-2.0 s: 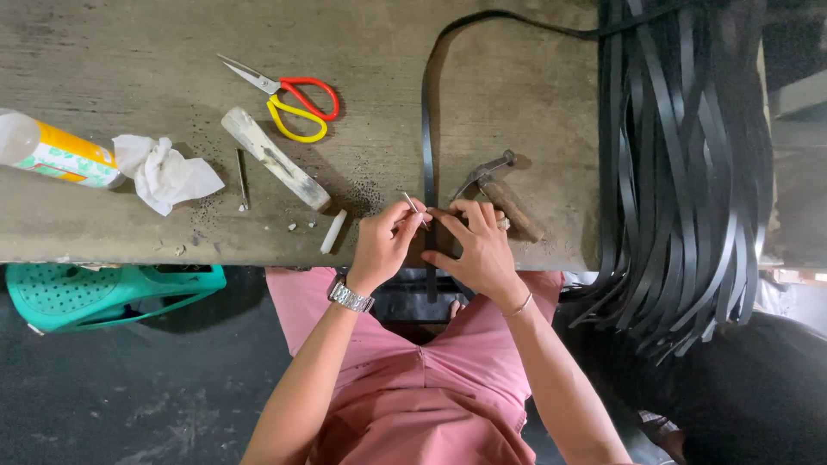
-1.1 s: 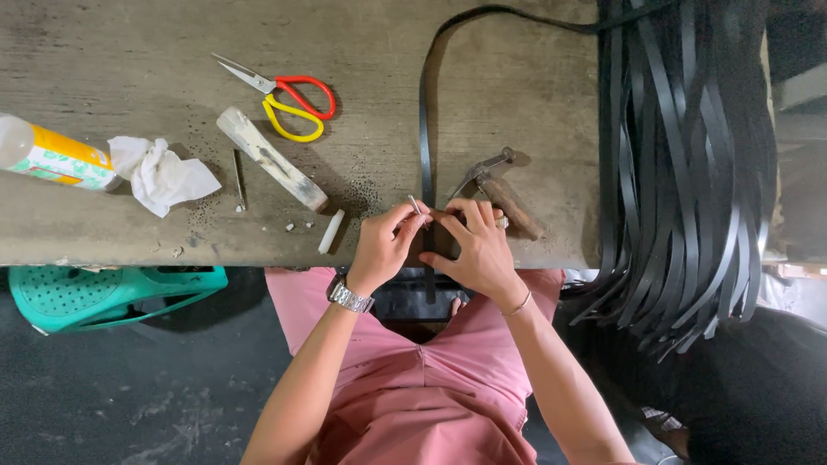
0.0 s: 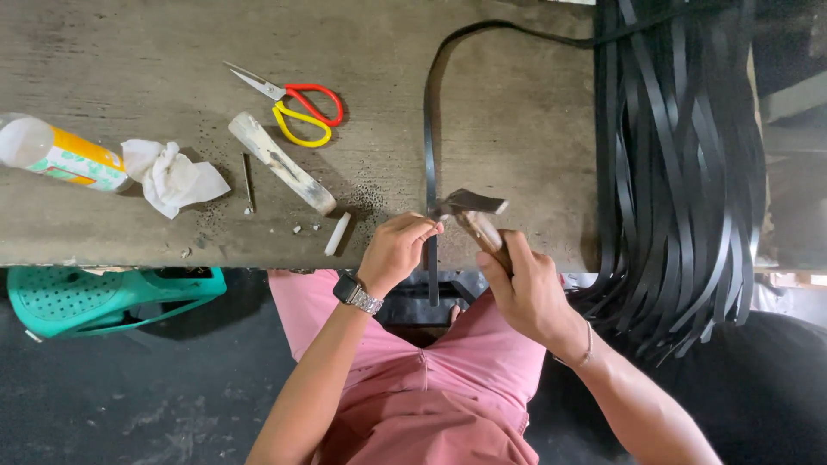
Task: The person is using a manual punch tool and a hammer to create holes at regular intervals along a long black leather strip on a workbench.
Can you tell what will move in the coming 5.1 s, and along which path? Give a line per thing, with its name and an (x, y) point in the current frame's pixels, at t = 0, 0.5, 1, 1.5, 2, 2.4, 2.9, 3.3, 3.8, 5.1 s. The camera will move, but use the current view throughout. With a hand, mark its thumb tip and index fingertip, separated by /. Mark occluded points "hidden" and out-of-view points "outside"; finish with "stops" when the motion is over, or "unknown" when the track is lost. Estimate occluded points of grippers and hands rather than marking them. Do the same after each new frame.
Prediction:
wooden-handled hammer: (481, 229) (477, 228) (513, 183) (518, 185) (518, 185) (518, 185) (516, 185) (507, 208) (528, 248) (523, 190)
thin metal hole punch: (437, 225) (440, 226) (438, 224) (408, 200) (423, 206) (428, 213) (436, 220) (437, 220) (440, 222) (413, 202)
left hand: (437, 228)/(439, 228) (438, 227)/(438, 229) (437, 228)/(442, 227) (413, 202)/(421, 207) (426, 212)/(433, 218) (433, 217)/(436, 221) (436, 223)/(441, 223) (433, 223)/(440, 222) (437, 223)/(445, 221) (417, 205)/(423, 207)
right hand: (483, 257)/(496, 254) (476, 260)/(496, 261) (507, 211)/(519, 183) (427, 251)/(434, 219) (425, 255)/(437, 220) (425, 255)/(438, 221) (513, 207)/(538, 182) (502, 235)/(511, 236) (517, 270)/(527, 255) (436, 248)/(442, 218)

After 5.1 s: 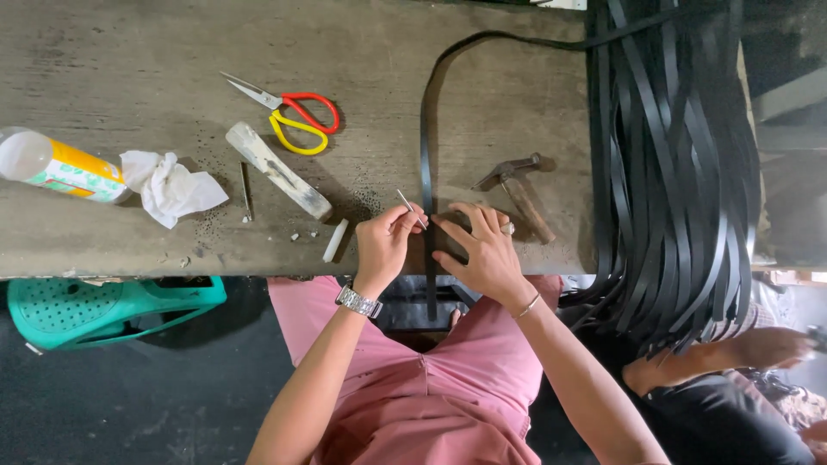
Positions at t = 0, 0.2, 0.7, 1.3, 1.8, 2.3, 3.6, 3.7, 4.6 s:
wooden-handled hammer: (519, 195) (519, 195) (519, 195) (519, 195) (519, 195) (519, 195) (472, 232) (474, 232) (510, 193)
thin metal hole punch: (411, 208) (413, 210) (419, 213) (421, 214) (422, 214) (422, 215) (437, 229) stops
left hand: (414, 211)/(421, 213) (417, 212)/(424, 214) (425, 216)/(431, 221) (428, 220)/(433, 225) (429, 218)/(433, 225) (430, 217)/(434, 224) (435, 230)/(435, 234) stops
right hand: (435, 253)/(440, 223) (436, 257)/(441, 231) (429, 266)/(434, 222) (429, 268)/(436, 227) (430, 268)/(437, 228) (430, 269)/(439, 229) (479, 255)/(497, 258) (479, 255)/(501, 257) (485, 222)/(496, 197)

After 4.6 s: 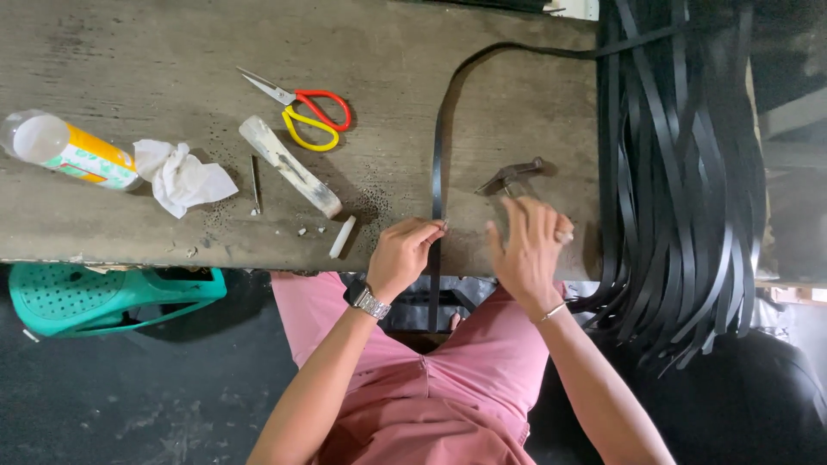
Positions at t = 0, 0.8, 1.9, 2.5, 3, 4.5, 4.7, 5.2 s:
wooden-handled hammer: (516, 194) (516, 194) (525, 197) (495, 227) (520, 202) (530, 189) stops
thin metal hole punch: (443, 226) (429, 217) (444, 224) (445, 227) (443, 227) (427, 214) (428, 214) (436, 220)
right hand: (492, 224)/(504, 200) (434, 268)/(440, 229) (525, 217)/(541, 214) (494, 254)/(511, 257) (517, 227)/(532, 232) (426, 270)/(439, 223) (427, 269)/(440, 224) (461, 234)/(472, 204)

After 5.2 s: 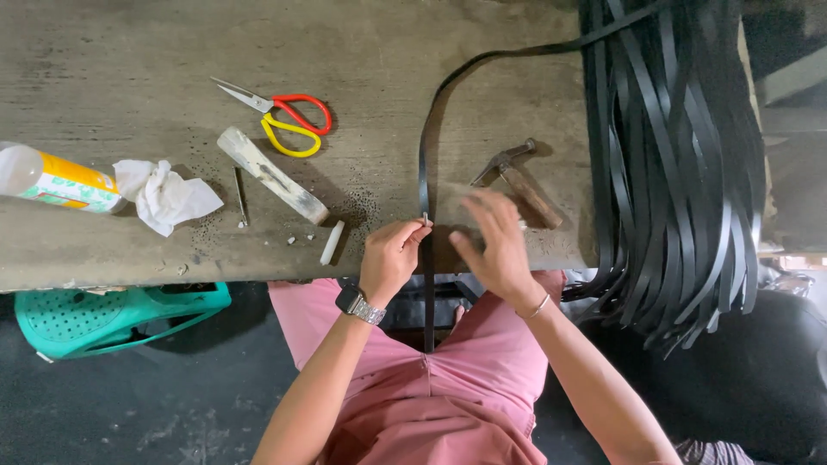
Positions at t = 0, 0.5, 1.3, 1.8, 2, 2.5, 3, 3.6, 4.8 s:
wooden-handled hammer: (518, 182) (514, 191) (470, 226) (512, 185) stops
long black leather strip: (424, 141) (424, 141) (424, 141) (424, 141) (421, 141) (421, 148) (443, 136) stops
right hand: (452, 232)/(461, 201) (507, 202)/(525, 200) (474, 252)/(490, 241) (491, 214)/(497, 189) (424, 248)/(431, 221) (423, 261)/(428, 227) (548, 345)/(547, 331) (487, 325)/(501, 315) (526, 310)/(535, 300)

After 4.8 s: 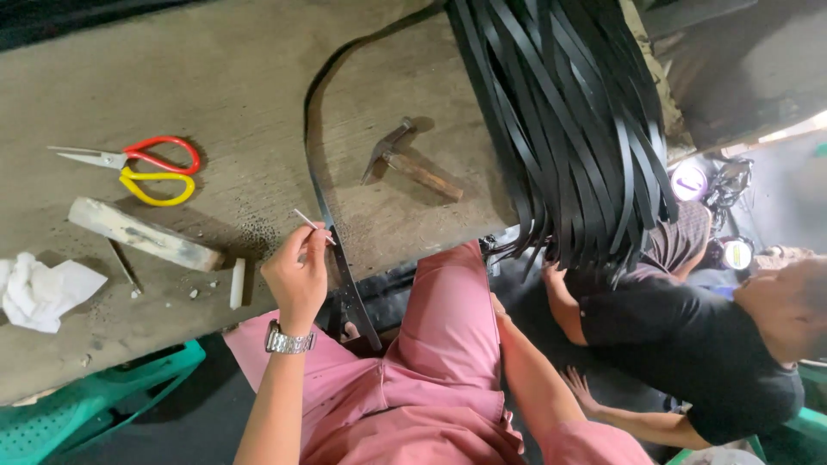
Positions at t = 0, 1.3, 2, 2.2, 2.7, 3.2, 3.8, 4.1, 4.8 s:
wooden-handled hammer: (410, 167) (410, 167) (410, 167) (410, 167) (410, 167) (410, 168) (357, 234) (407, 235) (389, 173)
thin metal hole punch: (313, 226) (309, 232) (312, 232) (312, 232) (323, 236) (328, 235) (337, 236) (337, 237) (331, 234)
long black leather strip: (308, 142) (296, 156) (303, 155) (302, 155) stops
left hand: (319, 226)/(323, 226) (315, 236)/(317, 238) (321, 240)/(323, 242) (322, 238)/(324, 239) (329, 240)/(330, 244) (331, 240)/(332, 241) (337, 241)/(338, 238) (339, 240)/(339, 237) (331, 241)/(334, 240)
right hand: (478, 281)/(485, 267) (336, 267)/(333, 234) (347, 269)/(336, 236) (348, 268)/(341, 238) (351, 270)/(337, 236) (421, 189)/(432, 170) (371, 263)/(392, 251) (407, 264)/(426, 250) (400, 204)/(399, 173)

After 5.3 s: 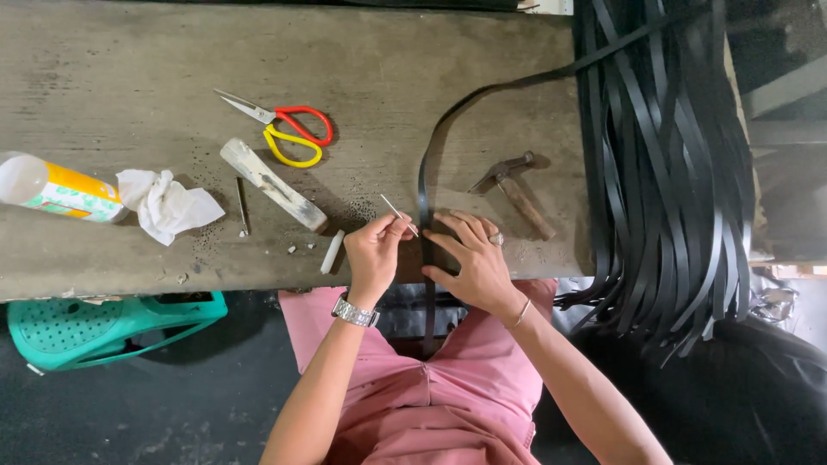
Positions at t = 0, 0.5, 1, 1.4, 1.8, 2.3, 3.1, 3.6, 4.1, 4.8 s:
wooden-handled hammer: (514, 194) (514, 194) (514, 194) (514, 194) (496, 216) (526, 247) (510, 190) stops
thin metal hole punch: (398, 213) (418, 221) (420, 222) (431, 230) (432, 236) (431, 234) (432, 234) (407, 219) (417, 218) (430, 227)
left hand: (403, 219)/(410, 223) (427, 229)/(427, 232) (427, 232)/(427, 233) (429, 235)/(431, 236) (431, 238)/(430, 238) (432, 238)/(433, 237) (423, 238)/(432, 239) (415, 223)/(418, 225) (426, 226)/(428, 229) (433, 231)/(433, 232)
right hand: (420, 266)/(428, 237) (421, 274)/(431, 233) (422, 275)/(431, 233) (498, 218)/(533, 188) (498, 238)/(513, 252) (513, 269)/(522, 267) (444, 244)/(444, 216) (418, 266)/(430, 223) (417, 271)/(428, 228) (501, 214)/(525, 192)

